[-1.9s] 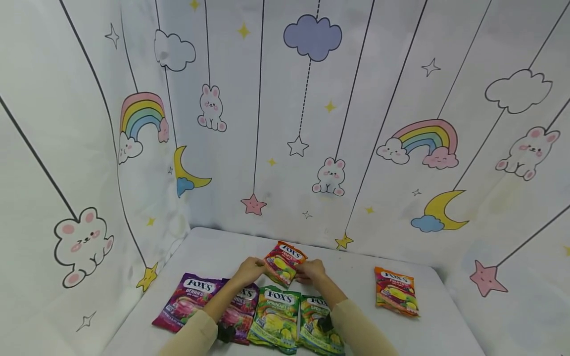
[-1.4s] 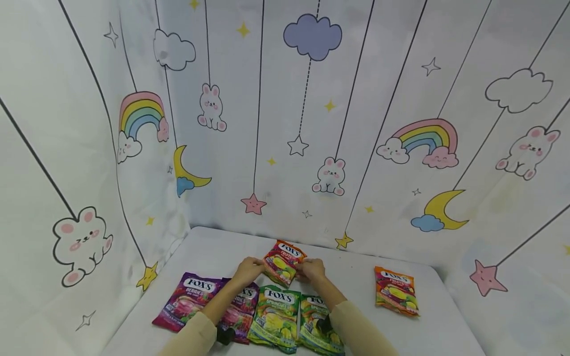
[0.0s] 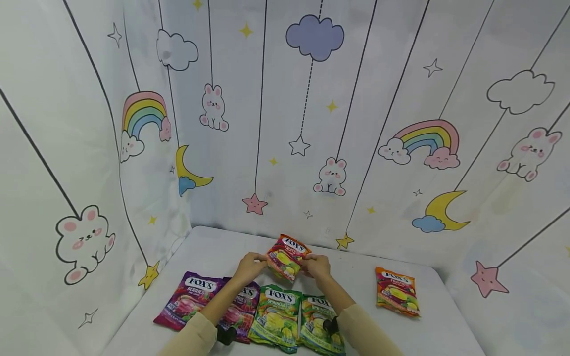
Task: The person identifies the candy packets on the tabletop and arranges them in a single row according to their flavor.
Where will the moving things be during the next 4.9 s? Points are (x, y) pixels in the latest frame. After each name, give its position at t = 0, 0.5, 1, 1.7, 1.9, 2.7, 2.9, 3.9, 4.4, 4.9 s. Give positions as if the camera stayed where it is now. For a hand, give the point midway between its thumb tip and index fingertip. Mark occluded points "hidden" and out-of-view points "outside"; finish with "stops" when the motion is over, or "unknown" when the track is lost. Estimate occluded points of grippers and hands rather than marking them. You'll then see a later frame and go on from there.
orange Fox's Fruits candy packet: (288, 257) (292, 257) (296, 259) (301, 262) (303, 263) (311, 266) (314, 267) (326, 272) (332, 276) (338, 280)
left hand: (268, 262) (272, 262) (276, 264) (281, 267) (283, 268) (292, 271) (294, 271) (306, 279) (312, 284) (319, 292)
right hand: (303, 261) (308, 261) (311, 263) (317, 265) (319, 266) (330, 268) (332, 269) (346, 275) (352, 279) (357, 282)

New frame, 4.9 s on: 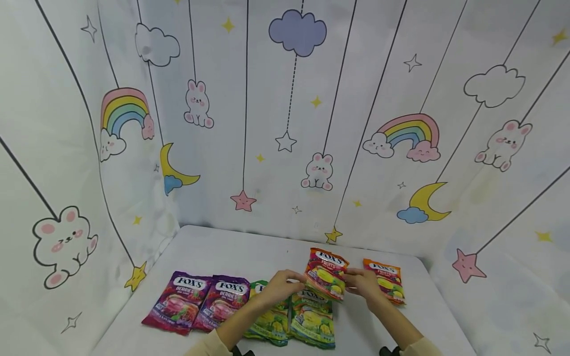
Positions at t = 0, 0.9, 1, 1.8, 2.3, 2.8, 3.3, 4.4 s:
orange Fox's Fruits candy packet: (326, 273) (338, 285) (339, 285) (347, 294) (351, 299) (354, 305) (354, 311) (356, 317)
left hand: (307, 285) (322, 301) (323, 303) (332, 314) (335, 319) (339, 326) (341, 332) (342, 341)
right hand: (345, 274) (358, 284) (360, 285) (368, 292) (371, 297) (373, 304) (372, 309) (373, 314)

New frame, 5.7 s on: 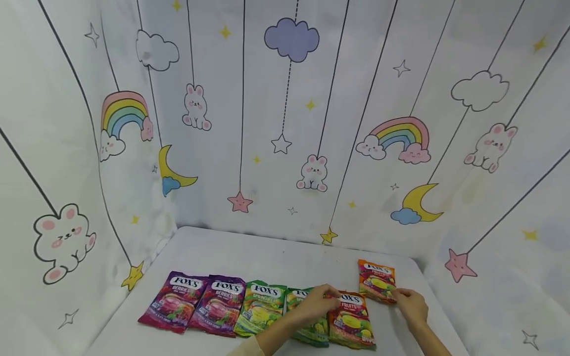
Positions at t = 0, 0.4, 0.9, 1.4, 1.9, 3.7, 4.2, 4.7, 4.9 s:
left hand: (343, 302) (355, 295) (363, 286) (370, 285) (374, 285) unknown
right hand: (398, 293) (408, 290) (405, 288) (402, 286) (400, 285) (397, 277) (401, 277) (402, 280) (404, 282)

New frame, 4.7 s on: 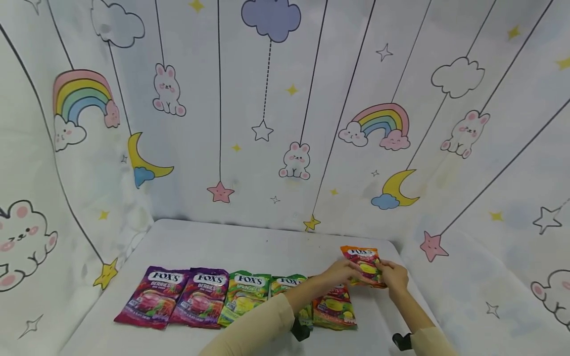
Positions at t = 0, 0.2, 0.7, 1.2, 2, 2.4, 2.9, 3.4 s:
orange Fox's Fruits candy packet: (364, 267) (365, 269) (368, 280) (371, 288) (371, 299) (372, 303) stops
left hand: (365, 275) (367, 280) (371, 294) (372, 304) (372, 311) (374, 315) stops
right hand: (382, 264) (383, 265) (386, 274) (388, 283) (389, 294) (389, 300) (390, 302) (391, 305)

